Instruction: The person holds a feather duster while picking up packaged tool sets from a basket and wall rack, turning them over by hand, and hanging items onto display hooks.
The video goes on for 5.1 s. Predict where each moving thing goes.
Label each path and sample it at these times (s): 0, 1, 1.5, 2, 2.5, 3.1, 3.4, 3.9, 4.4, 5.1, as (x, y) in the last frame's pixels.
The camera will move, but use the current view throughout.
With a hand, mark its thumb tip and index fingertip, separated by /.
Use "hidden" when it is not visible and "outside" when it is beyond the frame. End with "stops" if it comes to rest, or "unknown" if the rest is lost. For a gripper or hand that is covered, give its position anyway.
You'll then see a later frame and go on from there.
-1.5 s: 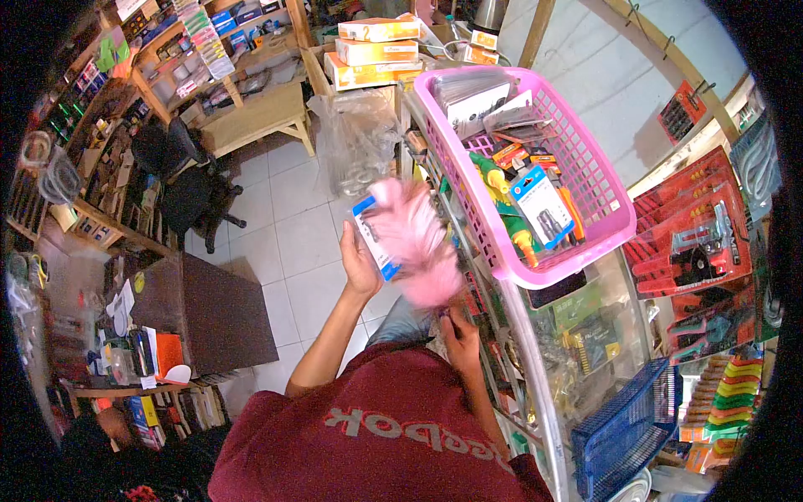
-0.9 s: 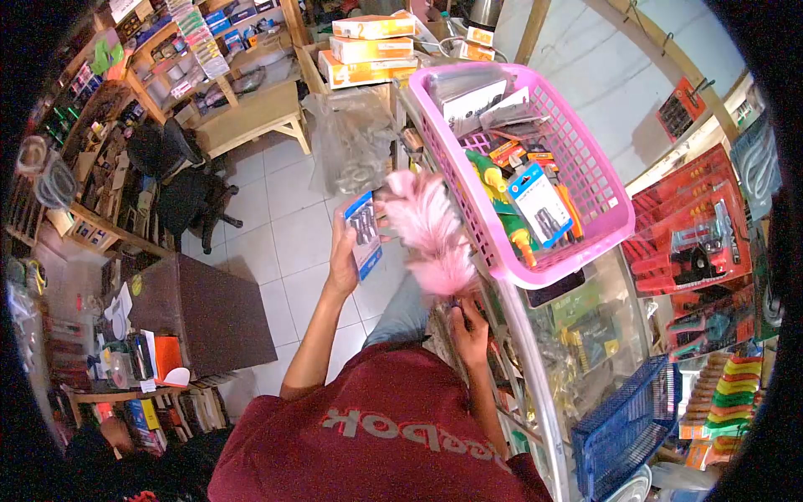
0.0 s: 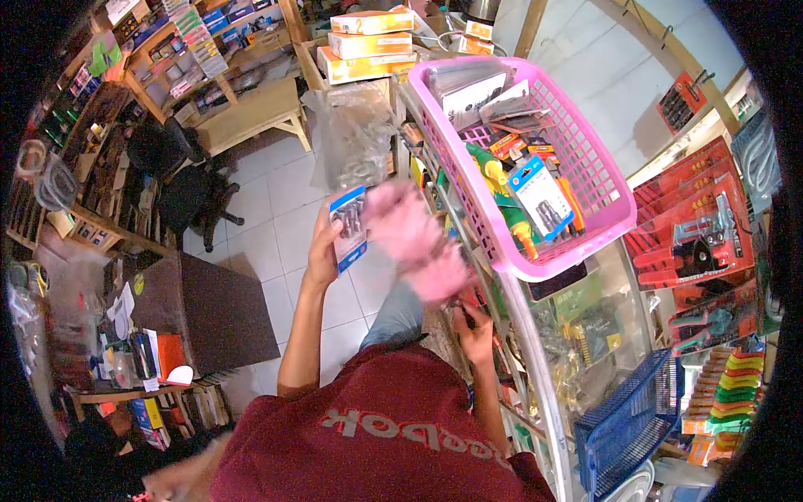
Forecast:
pink feather duster: (422, 246) (410, 288) (416, 310) (424, 307) (425, 302) (418, 290) (427, 266) (465, 277) (487, 262) (496, 262)
blue and white socket blister pack: (349, 228) (478, 161) (663, 58) (663, 84) (679, 102) stops
blue and white socket blister pack: (541, 198) (541, 198) (541, 198) (541, 198) (541, 198) (557, 195) (515, 126) (408, 220) (405, 195) (453, 178)
left hand: (337, 224)/(351, 197) (456, 148)/(442, 111) (662, 48)/(644, 19) (662, 75)/(648, 54) (624, 110)/(624, 103) (550, 178)/(558, 164) (495, 134)/(478, 119) (397, 259)/(413, 191) (382, 211)/(386, 163) (408, 196)/(458, 150)
right hand: (458, 310)/(458, 304) (448, 331)/(451, 319) (448, 340)/(446, 326) (454, 334)/(453, 322) (455, 344)/(458, 333) (457, 334)/(460, 317) (455, 329)/(460, 318) (452, 329)/(461, 318) (468, 325)/(479, 312) (472, 330)/(480, 314)

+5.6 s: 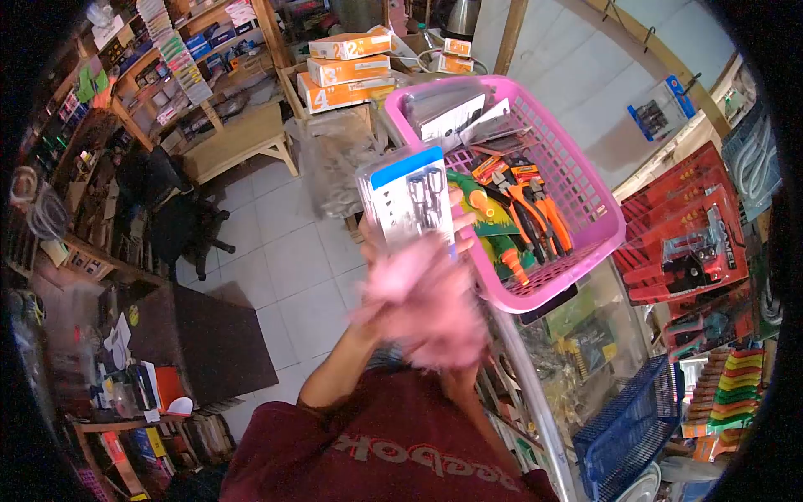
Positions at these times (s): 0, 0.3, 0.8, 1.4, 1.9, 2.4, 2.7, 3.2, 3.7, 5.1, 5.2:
pink feather duster: (428, 307) (435, 301) (474, 273) (447, 282) (449, 281) (464, 294) (581, 263) (514, 296) (535, 327) (556, 397) (553, 388)
blue and white socket blister pack: (410, 205) (408, 203) (422, 236) (441, 209) (441, 190) (455, 193) (505, 269) (478, 327) (513, 352) (521, 400) (524, 393)
left hand: (355, 249)/(404, 198) (370, 230)/(438, 207) (392, 269)/(423, 236) (411, 278)/(432, 240) (428, 295)/(434, 266) (403, 266)/(417, 235) (450, 264)/(493, 228) (428, 289)/(475, 256) (497, 317)/(527, 288) (531, 360)/(551, 338) (542, 349)/(557, 332)
right hand: (457, 342)/(451, 335) (441, 347)/(453, 330) (441, 349)/(447, 336) (448, 345)/(453, 335) (446, 361)/(450, 335) (455, 365)/(464, 348) (530, 385)/(542, 365) (561, 387)/(569, 375) (565, 412)/(576, 399) (558, 463)/(563, 452) (557, 455)/(565, 444)

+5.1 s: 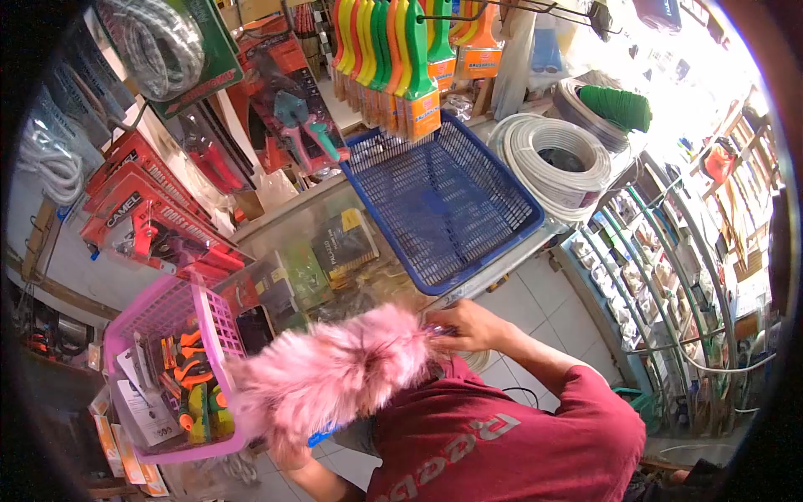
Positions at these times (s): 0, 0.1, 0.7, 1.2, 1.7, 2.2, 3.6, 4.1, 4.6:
pink feather duster: (339, 370) (330, 371) (330, 354) (368, 294) (386, 247) (324, 279) (300, 308) (304, 284) (326, 269)
blue and white socket blister pack: (322, 435) (311, 437) (322, 297) (260, 306) (217, 364) (207, 380) (213, 406) (209, 413) (200, 409)
left hand: (282, 426)/(271, 388) (270, 418)/(264, 383) (304, 341)/(312, 313) (273, 362)/(285, 328) (217, 380)/(190, 335) (214, 378)/(177, 356) (226, 401)/(202, 391) (222, 419)/(193, 402) (206, 442)/(180, 402)
right hand: (432, 347)/(425, 330) (424, 343)/(417, 324) (433, 325)/(423, 309) (445, 321)/(438, 293) (435, 309)/(434, 303) (398, 343)/(397, 324) (382, 374)/(376, 365) (377, 368)/(376, 366) (379, 376)/(374, 374)

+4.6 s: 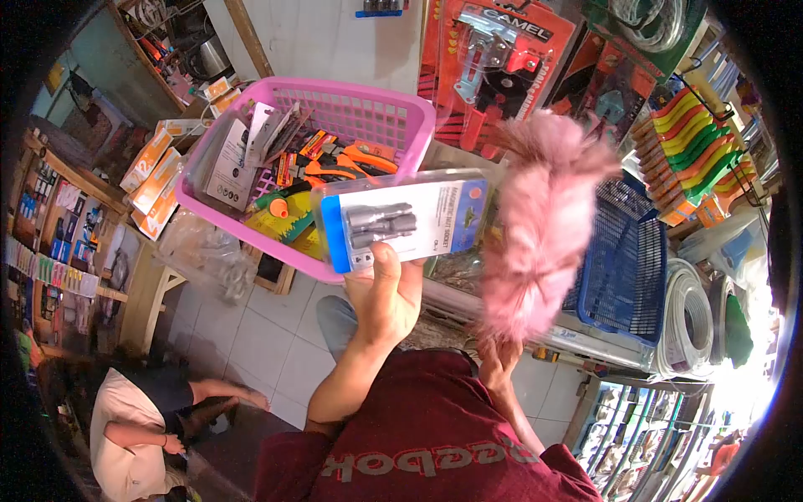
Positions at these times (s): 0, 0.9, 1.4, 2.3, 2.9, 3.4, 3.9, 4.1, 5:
pink feather duster: (540, 228) (532, 215) (513, 218) (493, 212) (477, 244) (513, 232) (522, 231) (536, 238) (484, 247)
blue and white socket blister pack: (401, 221) (405, 215) (409, 221) (411, 215) (391, 266) (457, 233) (452, 265) (444, 308) (435, 308)
left hand: (372, 254)/(371, 192) (356, 251)/(372, 193) (368, 264)/(376, 203) (411, 259)/(382, 194) (420, 276)/(392, 236) (459, 261)/(455, 217) (470, 256)/(469, 215) (467, 300)/(469, 285) (459, 298)/(453, 300)
right hand: (488, 337)/(486, 332) (497, 320)/(498, 321) (495, 324)/(494, 319) (482, 317)/(482, 308) (490, 351)/(500, 333) (509, 330)/(509, 324) (521, 332)/(524, 328) (538, 328)/(536, 328) (532, 331)/(543, 315)

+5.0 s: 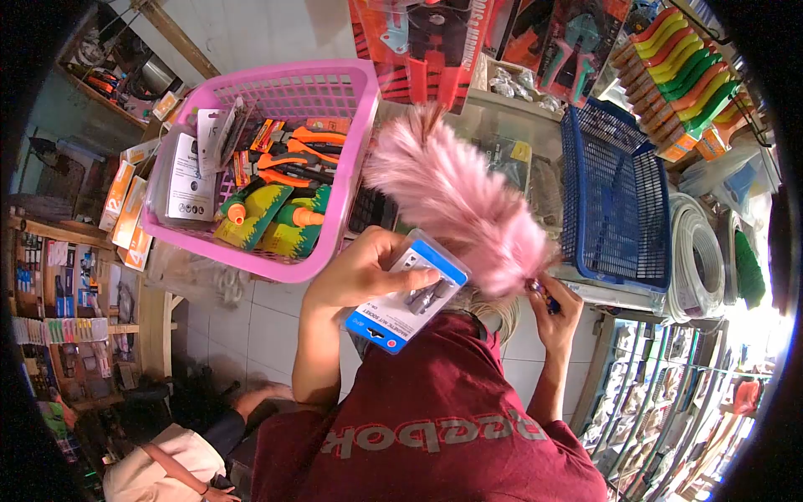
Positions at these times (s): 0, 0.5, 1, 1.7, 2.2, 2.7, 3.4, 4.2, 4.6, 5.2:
pink feather duster: (462, 207) (443, 218) (475, 219) (487, 256) (561, 297) (454, 310) (548, 261) (474, 192) (585, 283) (414, 340)
blue and white socket blister pack: (408, 292) (410, 307) (408, 310) (363, 292) (431, 292) (442, 254) (455, 271) (423, 285) (411, 297) (357, 337)
left hand: (432, 279)/(428, 279) (443, 287)/(441, 272) (427, 294)/(420, 280) (390, 305)/(388, 273) (396, 310)/(416, 279) (404, 286)/(432, 265) (438, 299)/(421, 279) (416, 310)/(406, 273) (408, 305)/(413, 286) (343, 379)/(363, 336)
right hand: (528, 293)/(539, 274) (515, 310)/(530, 291) (532, 327)/(540, 310) (507, 372)/(509, 359) (500, 397)/(498, 389) (486, 391)/(495, 387) (511, 355)/(504, 351) (455, 320)/(435, 309) (479, 349)/(479, 335) (431, 402)/(431, 396)

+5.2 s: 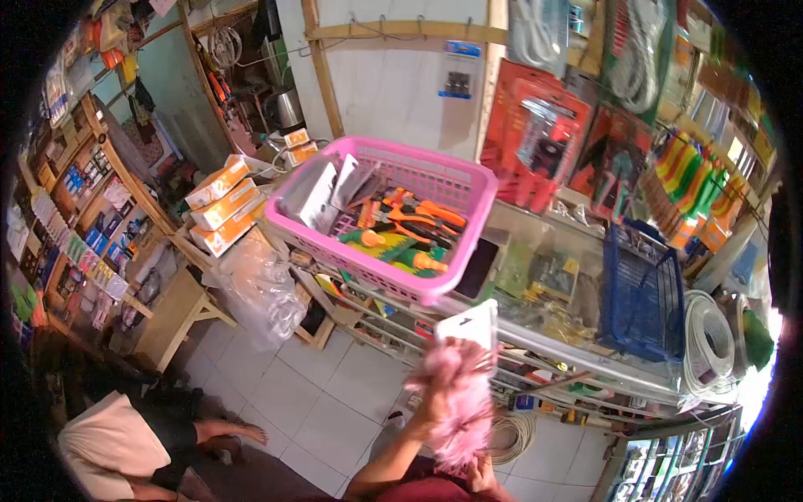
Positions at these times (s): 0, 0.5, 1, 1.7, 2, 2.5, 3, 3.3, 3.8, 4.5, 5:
pink feather duster: (459, 404) (567, 394) (558, 332) (526, 352) (529, 325) (505, 329) (523, 323) (538, 318) (541, 325) (534, 336) (508, 332)
blue and white socket blister pack: (467, 334) (603, 340) (577, 303) (542, 261) (544, 266) (549, 274) (534, 280) (526, 284) (528, 282) (560, 251) (539, 238)
left hand: (446, 367)/(467, 339) (578, 378)/(585, 358) (530, 307)/(539, 314) (522, 267)/(550, 270) (516, 269)/(534, 274) (529, 274)/(546, 278) (521, 274)/(539, 277) (520, 270)/(540, 277) (518, 272)/(543, 283) (533, 276)/(556, 283) (522, 284)/(534, 261)
right hand: (461, 464)/(462, 459) (568, 457)/(559, 462) (582, 395)/(572, 402) (546, 400)/(543, 407) (527, 383)/(527, 386) (507, 393)/(513, 390) (506, 390)/(509, 389) (517, 385)/(521, 384) (520, 391)/(525, 395) (510, 396)/(513, 404) (498, 400)/(499, 404)

